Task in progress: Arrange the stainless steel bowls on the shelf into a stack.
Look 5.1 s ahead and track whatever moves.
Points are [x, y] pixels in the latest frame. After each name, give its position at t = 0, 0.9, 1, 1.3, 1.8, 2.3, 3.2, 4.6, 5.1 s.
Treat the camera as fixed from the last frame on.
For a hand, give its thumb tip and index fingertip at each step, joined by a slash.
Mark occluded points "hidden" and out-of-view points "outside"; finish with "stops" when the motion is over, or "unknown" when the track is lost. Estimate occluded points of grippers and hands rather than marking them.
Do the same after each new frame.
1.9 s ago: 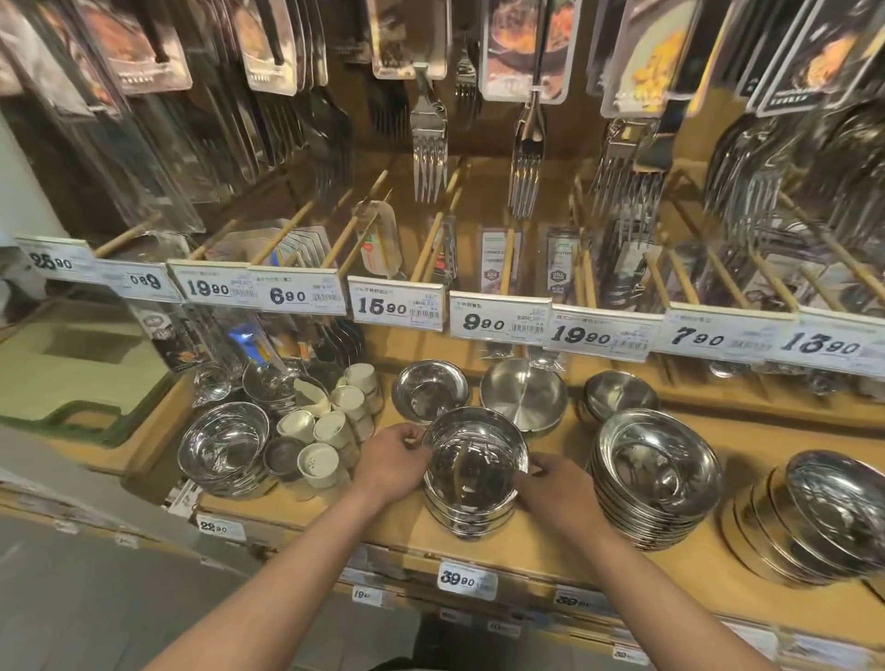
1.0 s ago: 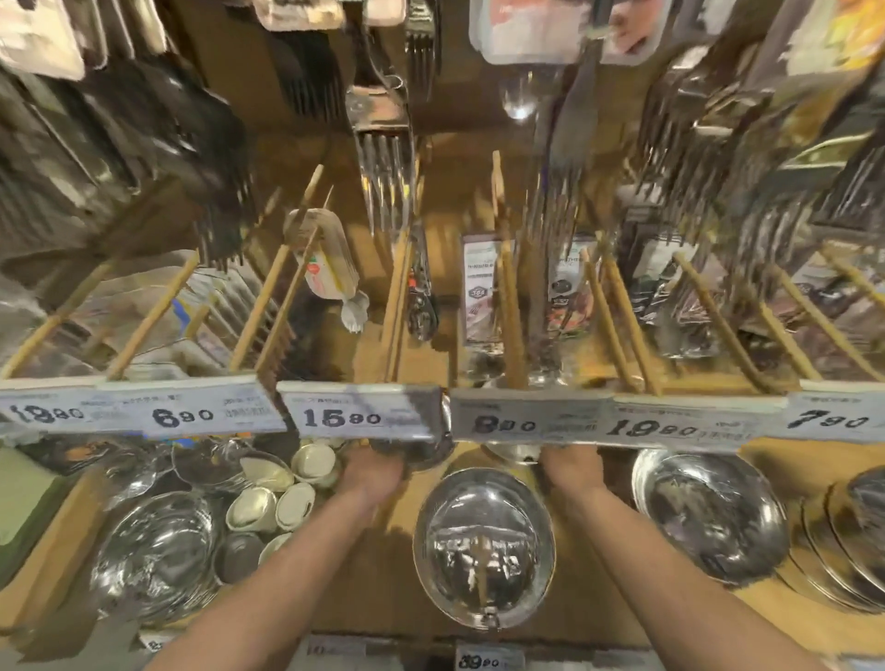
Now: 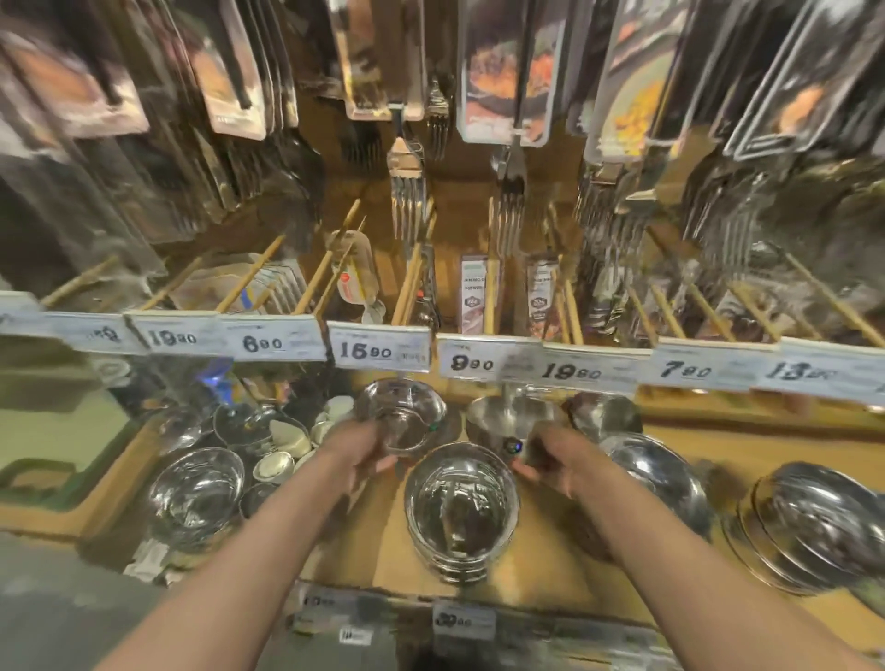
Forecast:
polished steel bowl with wide rim: [402, 415] [402, 404] [409, 402] [439, 400] [479, 423] [592, 548] outside outside [766, 496]
large brushed steel bowl: [513, 423] [510, 430] [516, 428] [533, 430] [594, 468] [796, 670] outside outside outside
left hand: [395, 436]/[396, 429] [378, 422]/[387, 424] [389, 416]/[397, 419] [417, 405]/[423, 407] [450, 440]/[458, 436] [530, 546]/[542, 530] outside outside [678, 479]/[681, 486]
right hand: [528, 438]/[526, 439] [522, 416]/[525, 415] [526, 408]/[531, 408] [540, 409]/[544, 410] [608, 459]/[600, 463] [747, 626]/[752, 582] outside outside outside

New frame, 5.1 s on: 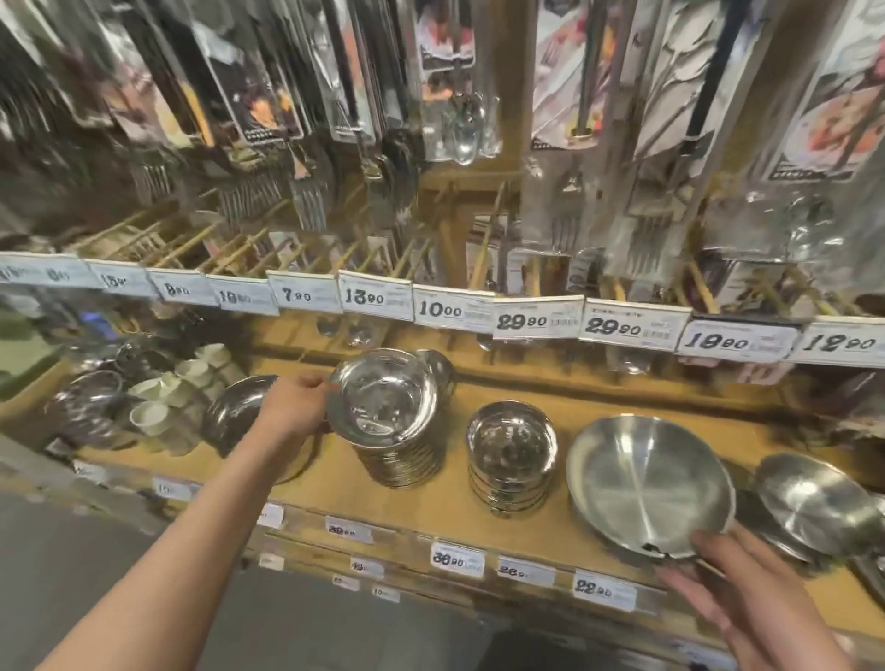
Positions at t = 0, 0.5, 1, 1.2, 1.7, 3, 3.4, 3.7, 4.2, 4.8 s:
large brushed steel bowl: [650, 486] [637, 484] [632, 480] [639, 484] [673, 471] [640, 480] stops
left hand: [342, 387]/[352, 395] [364, 367]/[369, 372] [370, 368]/[371, 367] [370, 350]/[365, 346] [613, 483]/[598, 473] [600, 500]/[589, 495] [595, 491]/[593, 493] [591, 484]/[597, 478] [597, 490]/[598, 486] [601, 490]/[584, 478]
right hand: [686, 538]/[677, 510] [657, 536]/[644, 511] [652, 530]/[645, 524] [658, 535]/[652, 530] [692, 531]/[703, 516] [688, 511]/[676, 520] [680, 508]/[675, 515] [673, 521]/[671, 517] [684, 515]/[678, 512] [686, 516]/[680, 511]

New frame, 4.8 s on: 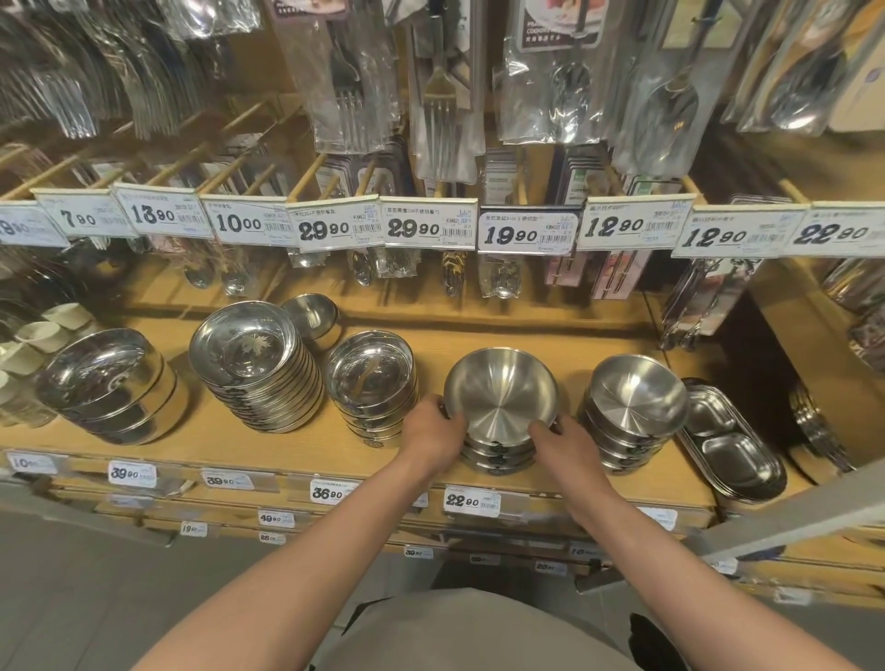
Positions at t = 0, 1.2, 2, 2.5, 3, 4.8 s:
small brushed steel bowl: [310, 315] [310, 315] [310, 315] [310, 315] [310, 309] [353, 299]
left hand: [461, 408]/[450, 399] [179, 432]/[178, 411] [149, 294]/[152, 298] [227, 296]/[232, 282] [233, 303]/[236, 289] [288, 323]/[296, 310]
right hand: [532, 421]/[530, 418] [389, 439]/[381, 406] [282, 290]/[291, 315] [305, 310]/[319, 318] [319, 323]/[327, 324] [364, 283]/[363, 280]

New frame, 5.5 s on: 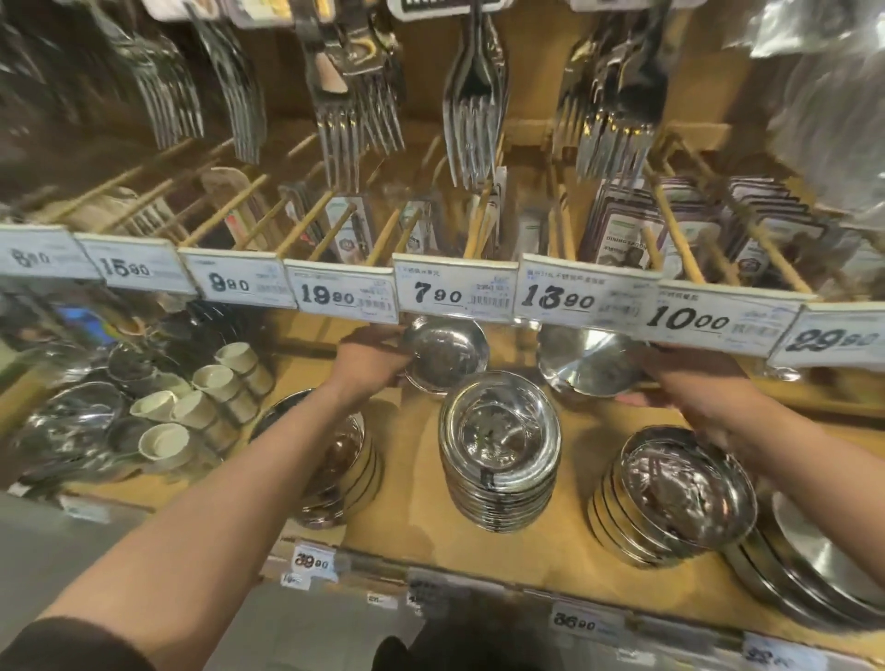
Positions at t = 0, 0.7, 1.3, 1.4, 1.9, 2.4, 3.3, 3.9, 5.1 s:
small brushed steel bowl: [590, 357] [531, 391] [655, 555] [697, 573] outside outside outside outside outside
small polished steel bowl: [444, 353] [337, 374] [369, 456] [391, 453] [566, 480] [798, 514] outside outside outside
left hand: [414, 355]/[419, 344] [296, 379]/[298, 357] [326, 469]/[340, 447] [349, 471]/[360, 450] [519, 506]/[528, 472] [755, 538]/[757, 502] outside outside outside
right hand: [623, 350]/[618, 341] [572, 418]/[553, 398] [708, 590]/[693, 549] [755, 615]/[742, 570] outside outside outside outside outside

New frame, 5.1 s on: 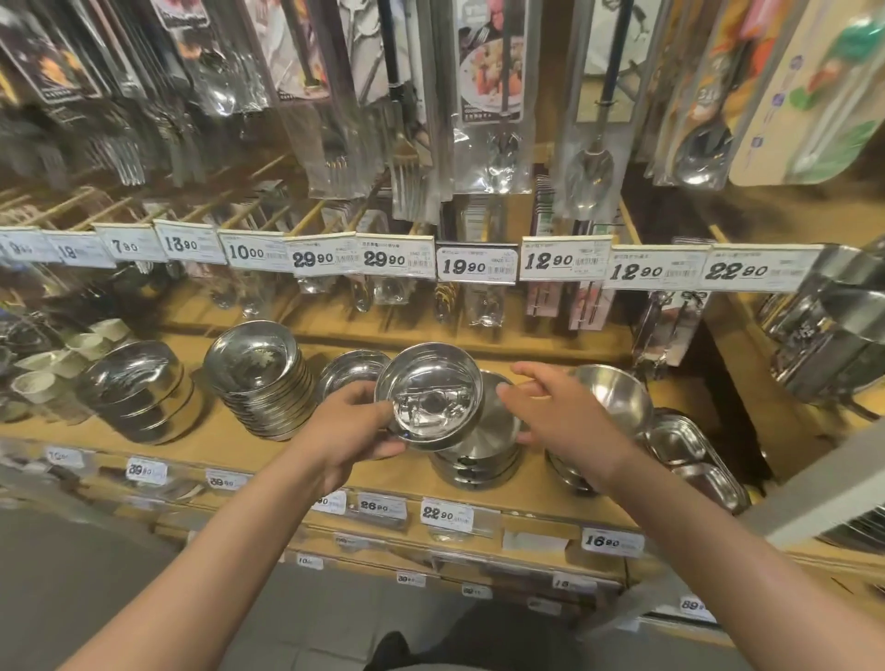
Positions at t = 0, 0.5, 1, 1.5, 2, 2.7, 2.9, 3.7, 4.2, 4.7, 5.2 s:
small polished steel bowl: [430, 394] [383, 406] [173, 366] [139, 376] [233, 356] [343, 363] [348, 368] [353, 369] [350, 369] [348, 367] [356, 372]
left hand: [401, 421]/[403, 399] [324, 391]/[336, 393] [133, 376]/[144, 371] [103, 374]/[114, 372] [201, 353]/[211, 354] [313, 358]/[313, 365] [314, 364]/[317, 372] [319, 350]/[331, 371] [319, 355]/[331, 374] [313, 353]/[323, 367] [316, 352]/[327, 368]
right hand: [499, 384]/[506, 364] [419, 405]/[407, 388] [192, 363]/[215, 343] [156, 381]/[185, 351] [247, 367]/[266, 343] [372, 367]/[371, 357] [374, 369]/[376, 363] [381, 361]/[383, 361] [382, 358]/[366, 365] [381, 371]/[366, 362] [382, 364]/[389, 363]

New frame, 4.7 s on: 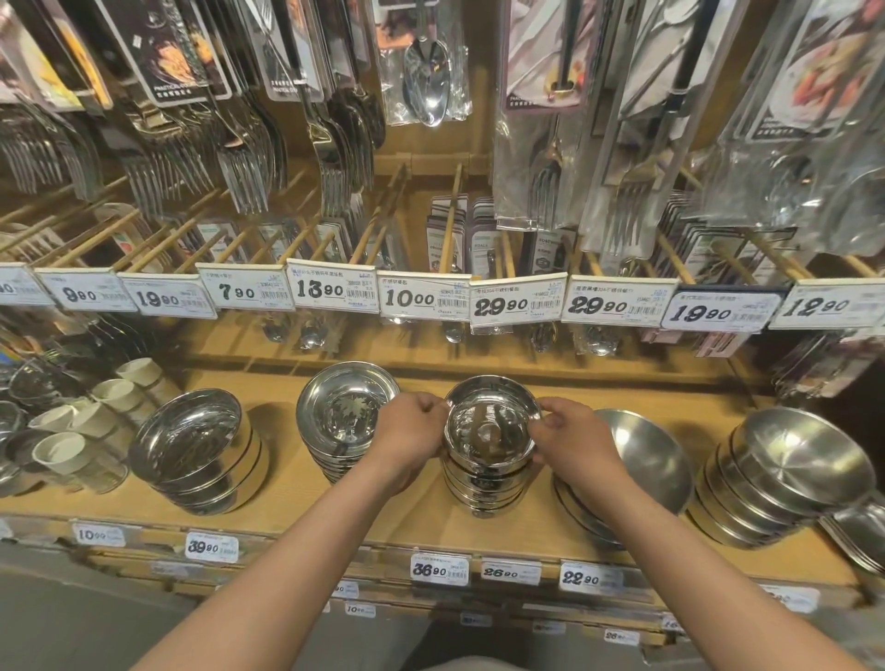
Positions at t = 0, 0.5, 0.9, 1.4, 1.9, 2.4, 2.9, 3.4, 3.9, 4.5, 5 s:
left hand: [438, 403]/[451, 420] [440, 402]/[451, 420] [447, 397]/[469, 417] [454, 392]/[476, 419] [454, 385]/[476, 402] [454, 386]/[476, 412] [450, 390]/[476, 413] [450, 404]/[465, 423] [445, 406]/[454, 423] [171, 450]/[192, 451] [100, 443]/[112, 442]
right hand: [532, 425]/[527, 418] [526, 414]/[524, 410] [534, 401]/[518, 413] [533, 400]/[508, 418] [534, 395]/[504, 408] [533, 399]/[503, 419] [529, 391]/[499, 412] [526, 398]/[504, 414] [529, 403]/[513, 412] [384, 429]/[364, 444] [229, 434]/[211, 440]

